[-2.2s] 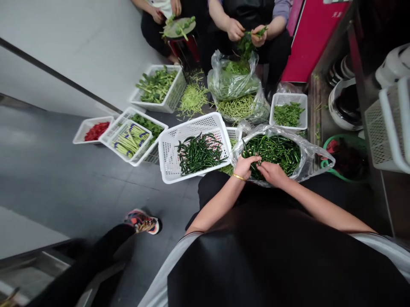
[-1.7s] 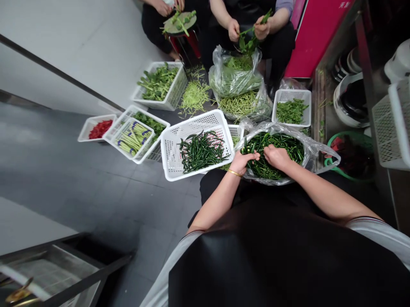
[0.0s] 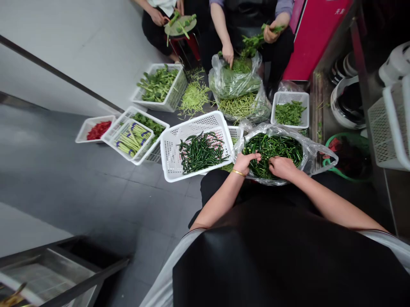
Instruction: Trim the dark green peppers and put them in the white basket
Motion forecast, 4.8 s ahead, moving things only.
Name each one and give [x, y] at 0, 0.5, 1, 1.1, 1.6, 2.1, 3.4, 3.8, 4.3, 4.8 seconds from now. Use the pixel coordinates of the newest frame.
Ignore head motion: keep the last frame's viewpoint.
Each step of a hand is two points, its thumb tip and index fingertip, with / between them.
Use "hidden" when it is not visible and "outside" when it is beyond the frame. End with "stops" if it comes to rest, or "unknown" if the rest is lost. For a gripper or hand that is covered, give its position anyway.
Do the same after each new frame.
bunch of dark green peppers: [251, 159] [248, 154] [242, 150] [240, 148] [257, 165] [258, 164] [196, 142] hidden hidden hidden
bunch of dark green peppers: hidden hidden hidden hidden hidden hidden hidden [263, 163] [263, 177] [254, 163]
left hand: [262, 155]/[257, 153] [262, 156]/[256, 153] [255, 151]/[252, 146] [251, 149]/[248, 143] [265, 159]/[264, 155] [266, 159]/[264, 154] [200, 134]/[196, 129] [271, 157]/[266, 163] [273, 172]/[270, 176] [259, 158]/[256, 160]
right hand: [270, 166]/[271, 163] [262, 160]/[265, 162] [261, 162]/[266, 163] [259, 155]/[262, 152] [275, 160]/[273, 161] [271, 163]/[271, 165] [268, 156]/[270, 158] [268, 160]/[271, 161] [267, 161]/[270, 166] [255, 156]/[262, 161]

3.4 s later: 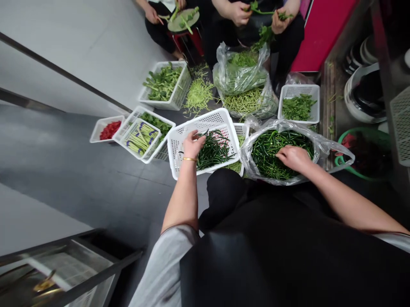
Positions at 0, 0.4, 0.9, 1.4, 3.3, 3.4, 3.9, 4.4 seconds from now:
bunch of dark green peppers: hidden [271, 161] [272, 176] [262, 162] [255, 154] [252, 153] [263, 163] [267, 166]
left hand: [206, 133]/[202, 128] [280, 156]/[275, 161] [283, 171]/[278, 175] [267, 157]/[264, 159] [265, 150]/[259, 154] [260, 148]/[256, 154] [275, 157]/[265, 162] [280, 170]/[272, 170]
right hand: [276, 154]/[278, 156] [276, 158]/[280, 159] [275, 159]/[278, 165] [263, 154]/[270, 159] [264, 148]/[260, 144] [264, 148]/[261, 146] [278, 166]/[270, 163] [275, 158]/[275, 164]

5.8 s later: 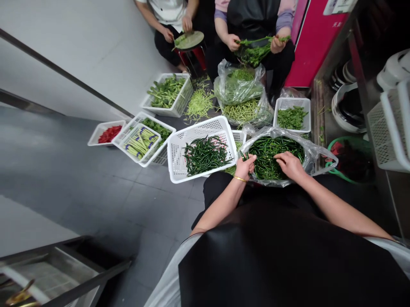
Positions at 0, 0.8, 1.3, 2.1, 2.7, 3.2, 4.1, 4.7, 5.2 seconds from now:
bunch of dark green peppers: [247, 160] [264, 170] [255, 170] [253, 162] [260, 164] [254, 163] [248, 161] [246, 157] [250, 158]
left hand: [258, 155]/[252, 159] [275, 175]/[266, 174] [261, 162]/[263, 165] [255, 154]/[258, 156] [271, 164]/[265, 163] [264, 159]/[260, 160] [257, 156]/[254, 158] [255, 152]/[251, 155] [261, 156]/[257, 157]
right hand: [276, 161]/[272, 159] [268, 166]/[271, 171] [275, 158]/[276, 161] [279, 157]/[279, 160] [271, 166]/[269, 164] [270, 164]/[269, 168] [265, 162]/[267, 164] [262, 160]/[263, 158] [273, 156]/[274, 157]

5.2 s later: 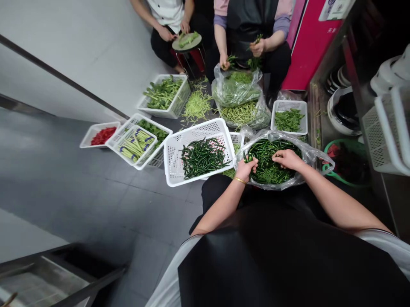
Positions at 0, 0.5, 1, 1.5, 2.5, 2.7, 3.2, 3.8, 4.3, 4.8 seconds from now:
bunch of dark green peppers: [249, 161] [259, 172] [251, 164] [252, 165] [237, 159] [239, 158] [244, 159] [245, 163] [256, 165] [253, 169]
left hand: [260, 159]/[256, 160] [270, 169]/[265, 169] [265, 163]/[257, 164] [262, 161]/[258, 165] [245, 153]/[241, 158] [247, 151]/[243, 158] [254, 157]/[251, 161] [257, 159]/[252, 161] [268, 164]/[264, 164] [262, 163]/[259, 163]
right hand: [272, 158]/[273, 160] [278, 161]/[274, 157] [272, 158]/[274, 160] [263, 164]/[263, 167] [263, 160]/[263, 163] [251, 172]/[256, 164] [274, 156]/[274, 155] [281, 160]/[281, 157] [276, 165]/[279, 166] [275, 162]/[273, 162]

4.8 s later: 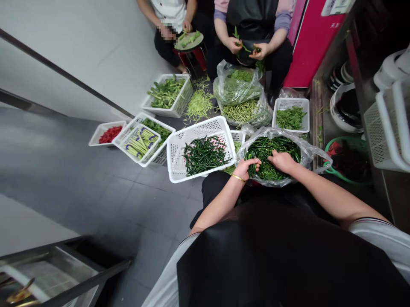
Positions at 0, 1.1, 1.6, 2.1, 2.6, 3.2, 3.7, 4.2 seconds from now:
bunch of dark green peppers: [252, 165] [258, 174] [242, 158] [258, 156] [258, 165] [255, 157] [245, 159] [241, 156]
left hand: [261, 159]/[258, 160] [263, 185]/[265, 182] [253, 158]/[250, 156] [270, 162]/[264, 158] [264, 162]/[264, 160] [265, 162]/[261, 160] [256, 155]/[251, 156] [250, 153]/[246, 155]
right hand: [274, 158]/[273, 159] [264, 177]/[274, 183] [262, 162]/[267, 159] [263, 152]/[269, 157] [263, 161]/[266, 164] [260, 151]/[267, 154] [265, 161]/[266, 162] [255, 162]/[257, 160]

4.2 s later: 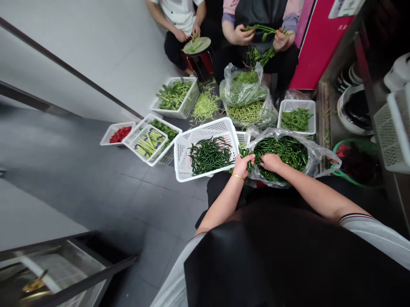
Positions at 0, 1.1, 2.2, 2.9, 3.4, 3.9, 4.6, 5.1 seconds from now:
bunch of dark green peppers: [247, 157] [264, 158] [263, 171] [246, 154] hidden hidden hidden hidden
left hand: [256, 154]/[251, 156] [274, 161]/[267, 158] [272, 166]/[268, 162] [254, 159]/[251, 151] [240, 150]/[235, 139] [256, 150]/[254, 145] [270, 157]/[270, 155] [276, 158]/[274, 157]
right hand: [260, 163]/[263, 161] [273, 157]/[275, 159] [270, 171]/[271, 173] [282, 160]/[285, 157] [263, 155]/[263, 142] [290, 160]/[281, 155] [284, 149]/[284, 151] [278, 148]/[280, 151]

